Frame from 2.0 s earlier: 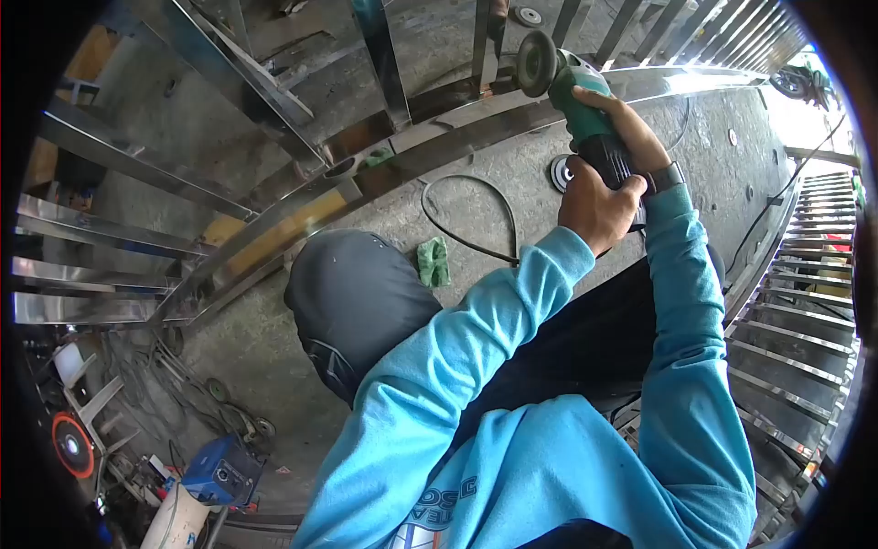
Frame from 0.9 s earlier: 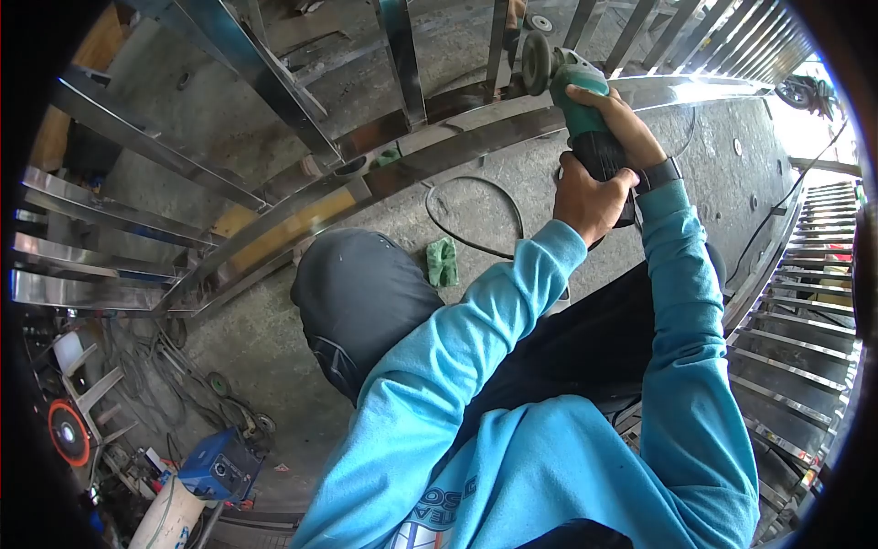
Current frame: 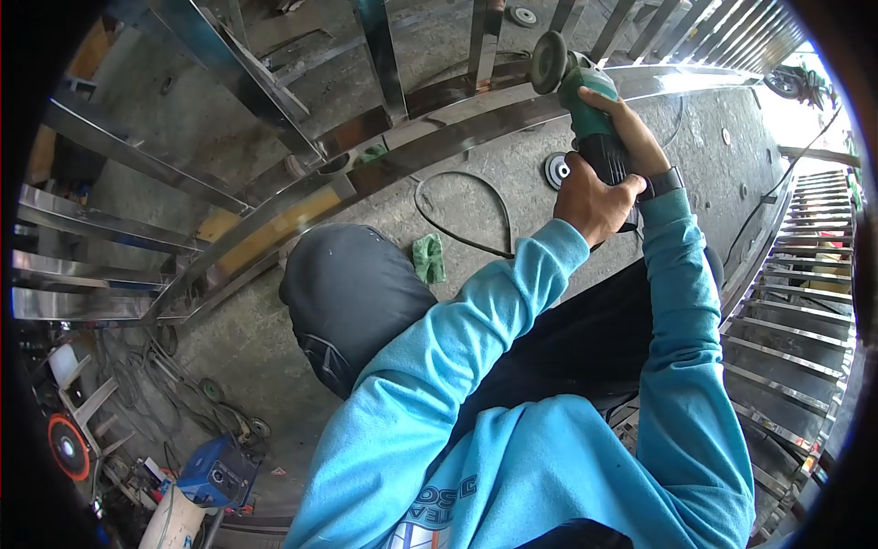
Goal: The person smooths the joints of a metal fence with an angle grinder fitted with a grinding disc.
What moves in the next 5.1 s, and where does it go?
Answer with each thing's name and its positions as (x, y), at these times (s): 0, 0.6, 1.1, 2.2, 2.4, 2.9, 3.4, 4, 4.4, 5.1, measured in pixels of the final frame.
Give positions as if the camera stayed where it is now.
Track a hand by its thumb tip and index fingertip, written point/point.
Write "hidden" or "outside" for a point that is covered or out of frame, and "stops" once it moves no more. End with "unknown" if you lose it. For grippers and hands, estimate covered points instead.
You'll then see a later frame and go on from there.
green and black angle grinder: (590, 113) (562, 117) (608, 143) (622, 168) (617, 162) (605, 155) (510, 126) (486, 102) (534, 121) (490, 91)
left hand: (638, 182)/(590, 169) (620, 183)/(566, 174) (639, 237)/(597, 195) (641, 246)/(605, 178) (641, 243)/(604, 175) (638, 254)/(601, 186) (493, 158)/(553, 141) (481, 142)/(561, 131) (534, 170)/(613, 166) (490, 128)/(559, 120)
right hand: (581, 91)/(576, 105) (552, 87)/(548, 116) (602, 111)/(587, 120) (613, 125)/(601, 125) (609, 126)/(595, 122) (594, 127)/(591, 97) (493, 142)/(507, 61) (474, 128)/(472, 52) (517, 157)/(513, 69) (467, 119)/(471, 42)

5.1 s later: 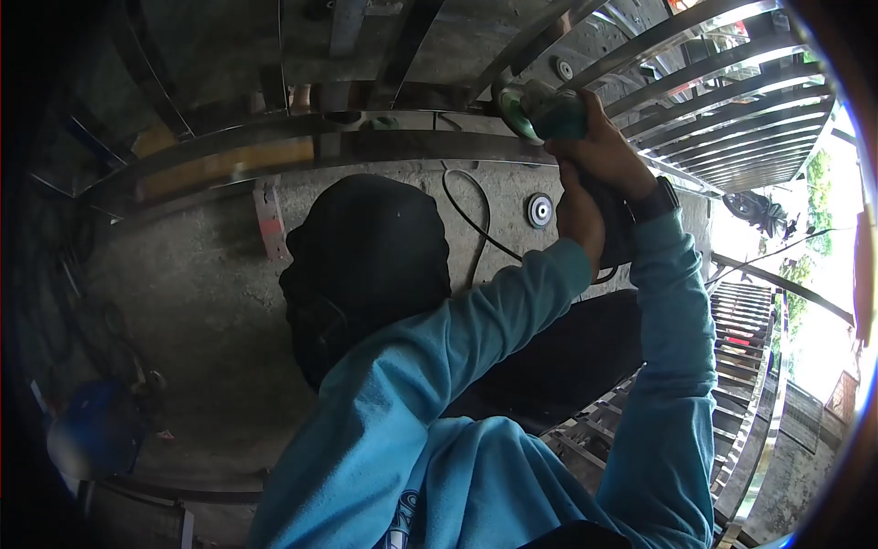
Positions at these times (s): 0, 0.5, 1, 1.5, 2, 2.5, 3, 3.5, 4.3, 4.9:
green and black angle grinder: (568, 132) (567, 135) (594, 161) (569, 130) (564, 126) (564, 128) (567, 131) (596, 174) (570, 152) (564, 160)
left hand: (556, 160)/(595, 177) (558, 169)/(593, 190) (580, 192)/(609, 211) (563, 156)/(597, 181) (558, 154)/(592, 179) (559, 156)/(587, 180) (559, 161)/(584, 187) (611, 192)/(593, 219) (597, 180)/(564, 201) (599, 201)/(551, 197)
right hand: (550, 145)/(574, 89) (553, 148)/(581, 93) (577, 176)/(606, 119) (562, 140)/(575, 87) (558, 137)/(572, 82) (557, 139)/(576, 86) (560, 146)/(578, 92) (601, 161)/(611, 119) (577, 135)/(585, 105) (578, 137)/(552, 130)

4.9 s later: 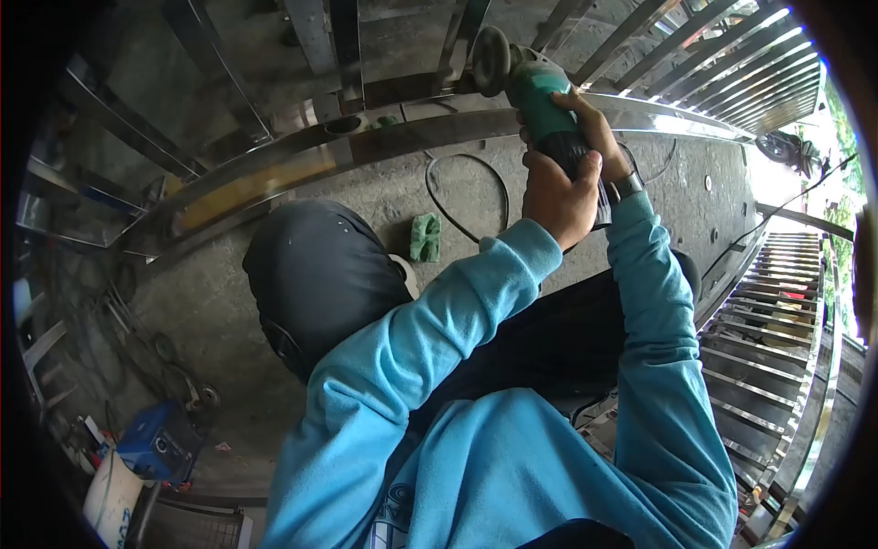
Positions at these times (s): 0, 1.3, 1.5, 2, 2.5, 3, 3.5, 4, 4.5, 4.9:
green and black angle grinder: (547, 118) (531, 86) (528, 87) (564, 125) (551, 109) (530, 87) (568, 127) (565, 121) (550, 98) (570, 124)
left hand: (591, 153)/(543, 160) (525, 115)/(572, 123) (524, 120)/(576, 121) (557, 163)/(598, 173) (546, 145)/(585, 155) (524, 121)/(577, 123) (556, 167)/(595, 178) (551, 154)/(590, 178) (529, 127)/(574, 152) (601, 155)/(572, 177)
right hand: (554, 90)/(532, 92) (521, 96)/(536, 39) (522, 103)/(532, 44) (557, 142)/(568, 76) (543, 126)/(556, 60) (524, 102)/(538, 42) (559, 142)/(581, 80) (552, 133)/(581, 75) (534, 106)/(566, 61) (572, 108)/(580, 90)

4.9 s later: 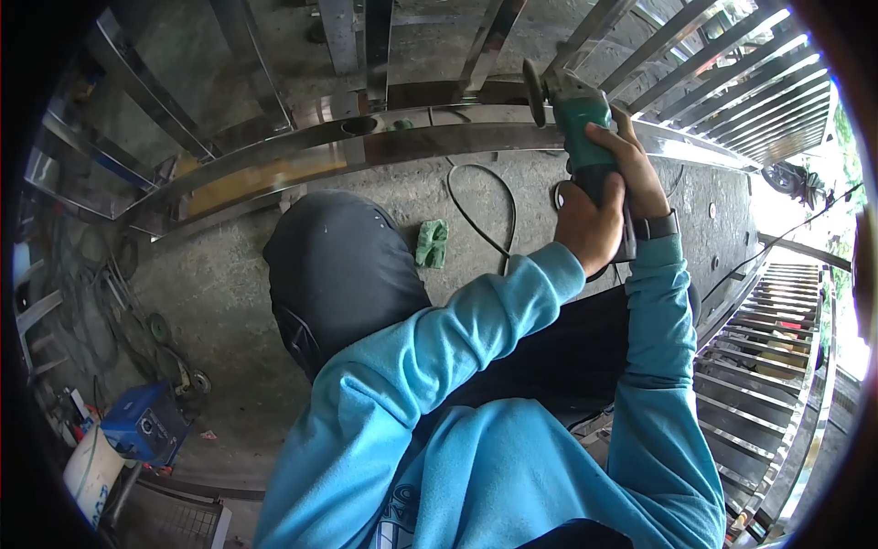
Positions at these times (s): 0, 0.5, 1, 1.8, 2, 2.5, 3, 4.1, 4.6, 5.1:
green and black angle grinder: (584, 141) (576, 143) (554, 145) (562, 161) (561, 162) (566, 153) (554, 149) (564, 136) (587, 147) (675, 155)
left hand: (613, 174)/(583, 193) (621, 219)/(562, 186) (608, 228)/(538, 171) (614, 255)/(547, 196) (612, 255)/(548, 196) (612, 241)/(553, 182) (606, 228)/(559, 181) (600, 181)/(565, 181) (638, 209)/(598, 198) (690, 290)/(653, 235)
right hand: (588, 126)/(596, 109) (590, 133)/(552, 145) (572, 129)/(530, 141) (578, 148)/(540, 154) (577, 149)/(539, 156) (578, 138)/(542, 151) (563, 126)/(531, 143) (559, 116)/(566, 109) (577, 127)/(592, 110) (680, 157)/(666, 159)

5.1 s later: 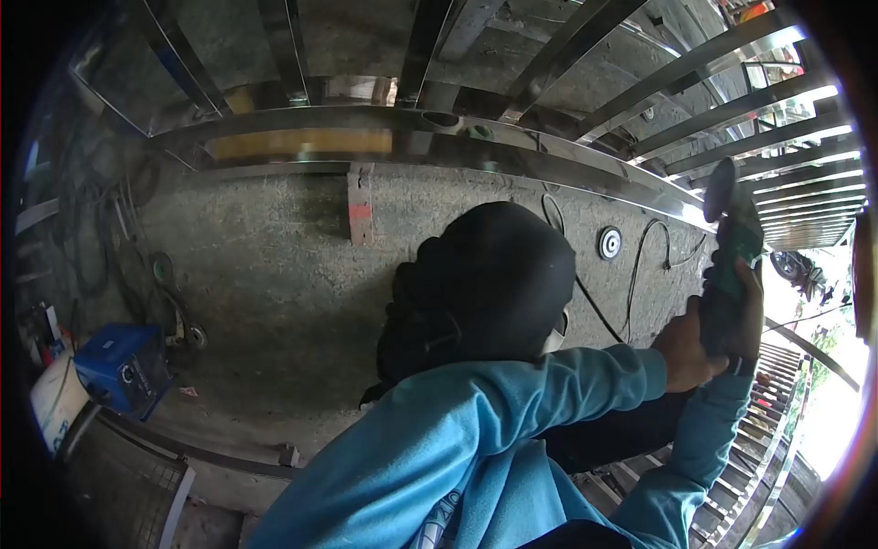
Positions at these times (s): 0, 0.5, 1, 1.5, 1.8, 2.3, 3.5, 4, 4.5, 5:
green and black angle grinder: (735, 254) (779, 312) (772, 289) (758, 289) (749, 274) (739, 253) (736, 270) (697, 220) (694, 216) (716, 244)
left hand: (717, 360)/(698, 309) (735, 415)/(730, 350) (743, 388)/(733, 324) (721, 382)/(726, 313) (722, 344)/(716, 288) (726, 387)/(736, 320) (654, 298)/(643, 284) (700, 254)/(711, 264) (696, 238)/(708, 248) (711, 262)/(721, 283)
right hand: (740, 258)/(726, 253) (791, 303)/(774, 297) (779, 280)/(765, 273) (757, 290)/(760, 266) (751, 277)/(771, 237) (732, 252)/(756, 215) (724, 276)/(749, 232) (687, 223)/(707, 180) (682, 208)/(702, 167) (706, 243)/(723, 208)

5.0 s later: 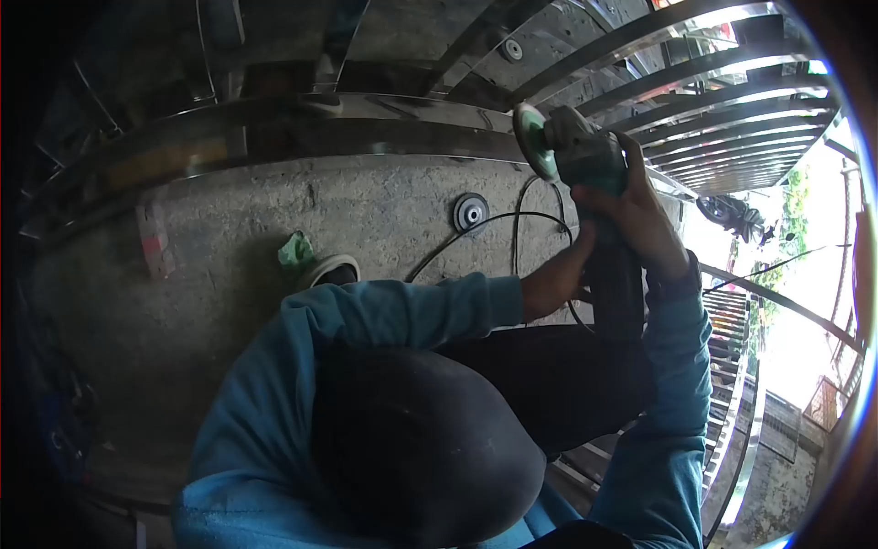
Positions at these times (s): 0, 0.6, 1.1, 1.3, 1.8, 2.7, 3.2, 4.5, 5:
green and black angle grinder: (601, 192) (537, 128) (552, 141) (559, 153) (567, 160) (611, 224) (618, 262) (609, 273) (583, 274)
green polishing compound block: (295, 251) (295, 251) (295, 251) (295, 251) (295, 251) (295, 251) (295, 251) (289, 249) (407, 198)
left hand: (593, 221)/(623, 249) (517, 144)/(573, 179) (533, 162)/(580, 197) (541, 172)/(591, 211) (555, 188)/(599, 219) (625, 269)/(621, 270) (570, 339)/(604, 273) (306, 245)/(264, 232) (375, 170)/(396, 154)
right hand: (576, 192)/(608, 135) (512, 121)/(559, 75) (524, 137)/(569, 89) (531, 148)/(577, 97) (539, 158)/(584, 97) (602, 202)/(622, 173) (629, 243)/(620, 230) (609, 266)/(619, 257) (565, 278)/(610, 250)

